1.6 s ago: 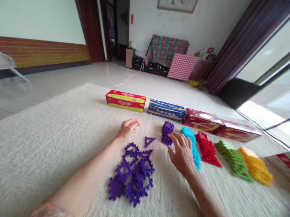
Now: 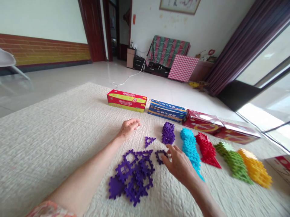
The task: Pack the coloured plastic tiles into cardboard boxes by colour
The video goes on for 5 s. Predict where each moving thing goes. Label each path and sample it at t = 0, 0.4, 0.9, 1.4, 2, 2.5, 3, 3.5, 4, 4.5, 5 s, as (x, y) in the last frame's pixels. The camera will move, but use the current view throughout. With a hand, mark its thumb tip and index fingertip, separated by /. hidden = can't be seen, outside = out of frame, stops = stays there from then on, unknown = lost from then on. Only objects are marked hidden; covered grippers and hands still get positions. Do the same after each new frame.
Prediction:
purple square frame tile: (161, 157) (163, 153) (167, 142) (167, 143) (167, 143) (167, 143) (167, 143) (167, 143) (167, 143) hidden hidden
purple square tile with cut-out: (146, 165) (146, 165) (146, 165) (145, 164) (152, 155) (157, 157) (157, 157) (159, 160) (159, 160) (168, 145) hidden
right hand: (165, 155)/(164, 148) (166, 158)/(160, 146) (169, 146)/(168, 135) (153, 166)/(145, 161) (156, 159)/(151, 154) (160, 157)/(158, 150) (162, 155)/(157, 152) (166, 162)/(164, 162) (162, 168)/(155, 159) (168, 149)/(167, 140) (164, 151)/(160, 147)

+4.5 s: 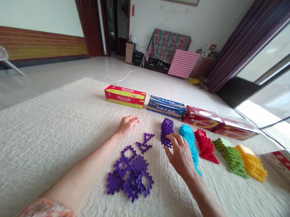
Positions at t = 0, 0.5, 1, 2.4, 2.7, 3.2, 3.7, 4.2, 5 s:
purple square tile with large opening: (145, 181) (145, 181) (144, 196) (167, 143) (166, 144) (166, 144) (166, 144) (166, 144) hidden
solid purple square tile: (139, 164) (139, 164) (139, 164) (139, 164) (139, 164) (139, 164) (143, 166) (148, 162) (166, 145)
left hand: (138, 120)/(139, 119) (137, 120)/(139, 118) (134, 131)/(138, 129) (127, 134)/(132, 132) stops
right hand: (167, 146)/(166, 137) (163, 147)/(159, 144) (150, 189)/(149, 171) (170, 150)/(168, 136) (168, 149)/(167, 137) (153, 175)/(138, 163) (153, 175)/(136, 163) (148, 169)/(146, 155) (168, 151)/(166, 135)

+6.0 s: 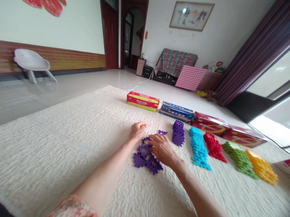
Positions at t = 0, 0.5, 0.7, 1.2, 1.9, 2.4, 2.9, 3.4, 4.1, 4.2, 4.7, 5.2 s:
purple square tile with arched opening: (147, 142) (173, 153) (172, 156) (180, 142) (179, 142) (179, 142) (179, 142) (179, 142) hidden hidden hidden hidden
purple square window tile: (154, 164) (154, 164) (154, 164) (154, 164) (154, 164) (154, 164) (154, 163) (164, 153) (177, 142) (179, 142) stops
right hand: (153, 147)/(148, 146) (175, 158)/(176, 154) (181, 164)/(175, 154) (184, 146)/(179, 142) (183, 140)/(181, 135) (161, 161)/(158, 154) (156, 173)/(153, 161) (168, 149)/(165, 152) (177, 148)/(175, 135) (180, 148)/(178, 135) (169, 149)/(166, 143) (150, 160)/(141, 148)

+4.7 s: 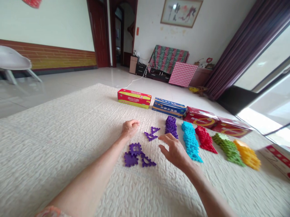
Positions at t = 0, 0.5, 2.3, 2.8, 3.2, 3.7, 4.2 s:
purple square window tile: (135, 149) (135, 149) hidden hidden hidden (172, 143) (172, 142)
purple triangle tile: (155, 130) (155, 130) (155, 130) (155, 130) (155, 130) (154, 129) (154, 136)
left hand: (135, 126)/(139, 124) (135, 125)/(139, 124) (150, 120)/(150, 120) (155, 128)/(158, 124) (153, 131)/(158, 127) (151, 129)/(156, 130) (153, 142)/(157, 134)
right hand: (161, 145)/(158, 140) (141, 159)/(132, 147) unknown

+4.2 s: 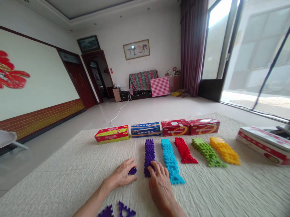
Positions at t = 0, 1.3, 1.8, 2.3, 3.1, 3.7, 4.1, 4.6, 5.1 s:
solid purple square tile: (106, 213) (110, 189) (116, 183) (114, 179) (146, 171) stops
purple triangle tile with round hole: (126, 211) (122, 194) (130, 191) (126, 197) (129, 197) stops
purple triangle tile: (133, 171) (127, 169) (127, 169) (127, 169) hidden hidden (128, 168) stops
purple triangle tile: (131, 173) (131, 173) (131, 173) (131, 173) hidden hidden (125, 173) (122, 172) (120, 181)
left hand: (133, 178)/(137, 166) (108, 198)/(113, 186) (115, 180)/(118, 172) (113, 186)/(117, 182) (139, 169)/(143, 169) (133, 162)/(137, 159) (129, 175)/(129, 165) (121, 172)/(128, 165) (122, 176)/(128, 175)
right hand: (154, 176)/(148, 167) (125, 194)/(121, 193) (133, 197)/(127, 180) (130, 199)/(123, 188) (149, 175)/(147, 167) (152, 173)/(150, 164) (142, 183)/(136, 180) (142, 182)/(136, 179) (136, 192)/(131, 186)

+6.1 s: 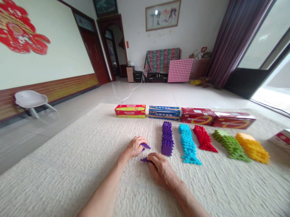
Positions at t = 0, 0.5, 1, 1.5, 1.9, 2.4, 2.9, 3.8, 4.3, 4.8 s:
purple triangle tile with round hole: (147, 160) (149, 160) (150, 165) (152, 160) (151, 166) (164, 151) (165, 153) (167, 157) (167, 157) hidden
purple triangle tile: (145, 146) (142, 147) (142, 148) (142, 148) (142, 148) (142, 148) (142, 148) (141, 152) (149, 152) (163, 154)
left hand: (140, 146)/(148, 145) (143, 148)/(146, 148) (140, 140)/(142, 140) (139, 139)/(141, 139) (139, 139)/(141, 139) (139, 139)/(141, 139) (140, 140)/(142, 140) (136, 155)/(142, 145) (146, 152)/(149, 150) (155, 151)/(163, 150)
right hand: (152, 163)/(147, 161) (154, 157)/(150, 158) (157, 162)/(150, 159) (156, 163)/(151, 163) (156, 170)/(150, 165) (167, 156)/(161, 149) (158, 159)/(152, 154) (147, 158)/(143, 156) (153, 158)/(152, 156) (172, 163)/(168, 152)

